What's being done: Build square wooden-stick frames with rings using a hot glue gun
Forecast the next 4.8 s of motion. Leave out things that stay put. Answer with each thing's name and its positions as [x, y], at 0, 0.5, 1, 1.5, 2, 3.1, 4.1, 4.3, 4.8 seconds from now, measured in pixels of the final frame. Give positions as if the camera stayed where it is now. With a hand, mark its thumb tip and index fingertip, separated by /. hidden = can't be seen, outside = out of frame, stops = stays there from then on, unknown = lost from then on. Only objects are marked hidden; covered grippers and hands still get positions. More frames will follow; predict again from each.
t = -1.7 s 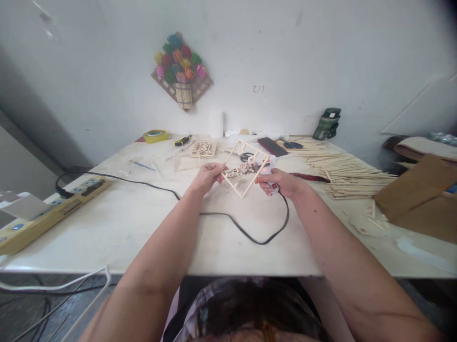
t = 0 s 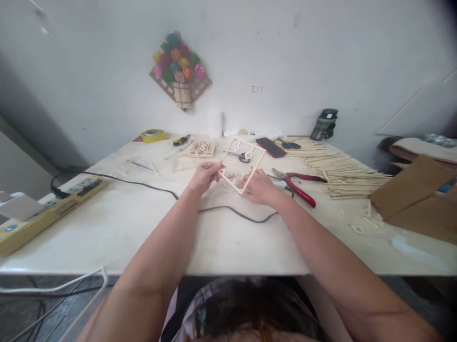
square wooden-stick frame: [241, 165] [244, 168] [250, 175] [252, 177] [252, 178] [251, 179] [251, 181] [251, 181] [244, 159]
small wooden ring: hidden [241, 182] [238, 178] [235, 178] [234, 178] [233, 178] [234, 179] [234, 179] [229, 167]
left hand: [222, 165]/[223, 168] [224, 166]/[225, 170] [229, 170]/[229, 174] [230, 171]/[230, 175] [230, 171]/[230, 175] [230, 172]/[229, 176] [231, 172]/[229, 176] [231, 172]/[229, 176] [223, 163]/[224, 166]
right hand: [242, 193]/[239, 191] [240, 185]/[240, 184] [241, 177]/[244, 178] [239, 178]/[244, 179] [237, 176]/[242, 179] [236, 175]/[240, 183] [236, 177]/[241, 184] [235, 177]/[240, 185] [255, 158]/[249, 168]

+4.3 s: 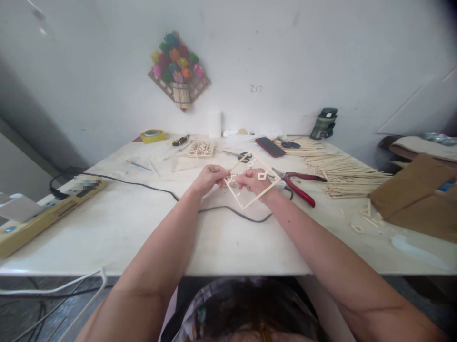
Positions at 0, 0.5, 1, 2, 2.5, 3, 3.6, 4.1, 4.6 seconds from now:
square wooden-stick frame: [251, 181] [243, 159] [241, 155] [243, 156] [241, 156] [248, 158] [244, 156] [238, 155] [239, 157]
small wooden ring: [233, 179] [228, 167] [228, 166] [230, 168] [228, 168] hidden hidden hidden hidden
left hand: [230, 172]/[229, 176] [223, 163]/[224, 166] [222, 162]/[223, 164] [229, 168]/[227, 173] [228, 165]/[227, 172] [235, 167]/[232, 173] [233, 164]/[230, 171] stops
right hand: [234, 177]/[239, 185] [254, 158]/[248, 168] [265, 153]/[258, 162] [256, 161]/[257, 165] [261, 158]/[259, 159] [244, 164]/[240, 161] [245, 162]/[239, 156] [234, 156]/[232, 154] [233, 159]/[231, 157]

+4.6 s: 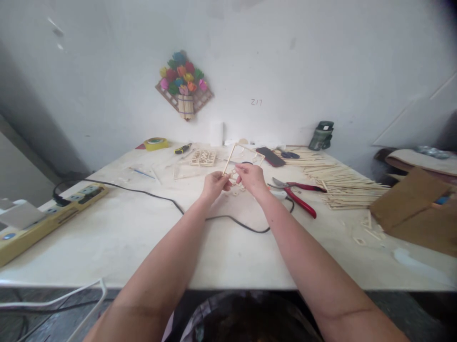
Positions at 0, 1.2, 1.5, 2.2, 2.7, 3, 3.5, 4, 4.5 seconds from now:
left hand: [232, 173]/[229, 181] [230, 173]/[228, 180] [230, 173]/[227, 179] [222, 167]/[228, 175] [230, 174]/[229, 180] [231, 177]/[228, 182] [230, 177]/[227, 182] [231, 180]/[229, 182] [228, 176]/[228, 181]
right hand: [236, 168]/[233, 166] [255, 159]/[252, 157] [260, 163]/[258, 172] [255, 169]/[255, 174] [252, 173]/[251, 177] stops

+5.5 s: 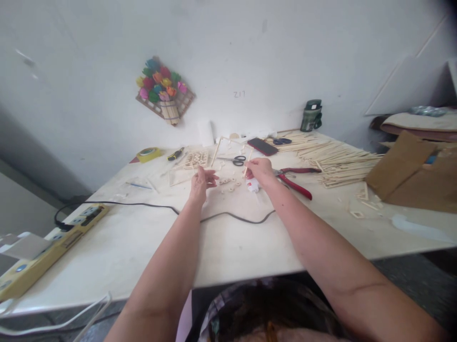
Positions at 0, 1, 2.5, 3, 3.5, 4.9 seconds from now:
square wooden-stick frame: [230, 162] [225, 161] hidden [202, 183] stops
left hand: [200, 165]/[214, 173] [222, 170]/[223, 178] unknown
right hand: [245, 163]/[245, 168] [236, 164]/[235, 170] [244, 177]/[239, 178] [241, 179]/[239, 181] [240, 181]/[239, 184] [209, 197]/[210, 197]

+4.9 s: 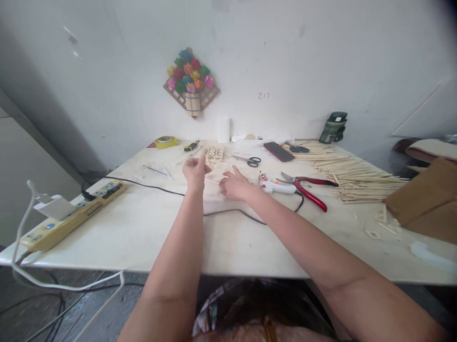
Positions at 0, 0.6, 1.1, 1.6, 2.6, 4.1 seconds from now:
left hand: [204, 155]/[202, 164] [200, 149]/[199, 165] [222, 167]/[212, 172] [225, 167]/[222, 175] [229, 171]/[228, 178] [240, 174]/[238, 178]
right hand: [222, 192]/[223, 192] [230, 175]/[227, 173] [244, 177]/[240, 179] [250, 172]/[246, 174] [247, 186]/[247, 188] [240, 178]/[241, 179]

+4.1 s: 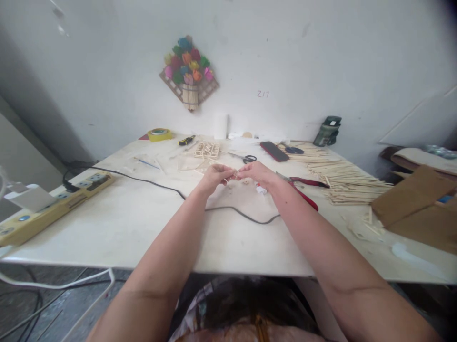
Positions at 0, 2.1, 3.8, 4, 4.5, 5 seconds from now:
small wooden ring: [231, 175] [216, 168] [226, 171] [232, 174] stops
small wooden ring: hidden [230, 184] [243, 173] [239, 172] stops
left hand: [235, 171]/[233, 175] [218, 160]/[215, 167] [227, 163]/[225, 173] [233, 169]/[234, 176] [235, 171]/[236, 173] [233, 168]/[232, 174]
right hand: [236, 176]/[237, 177] [231, 184]/[231, 185] [243, 175]/[243, 178] [239, 173]/[240, 176] [238, 172]/[235, 176] [238, 168]/[233, 172]

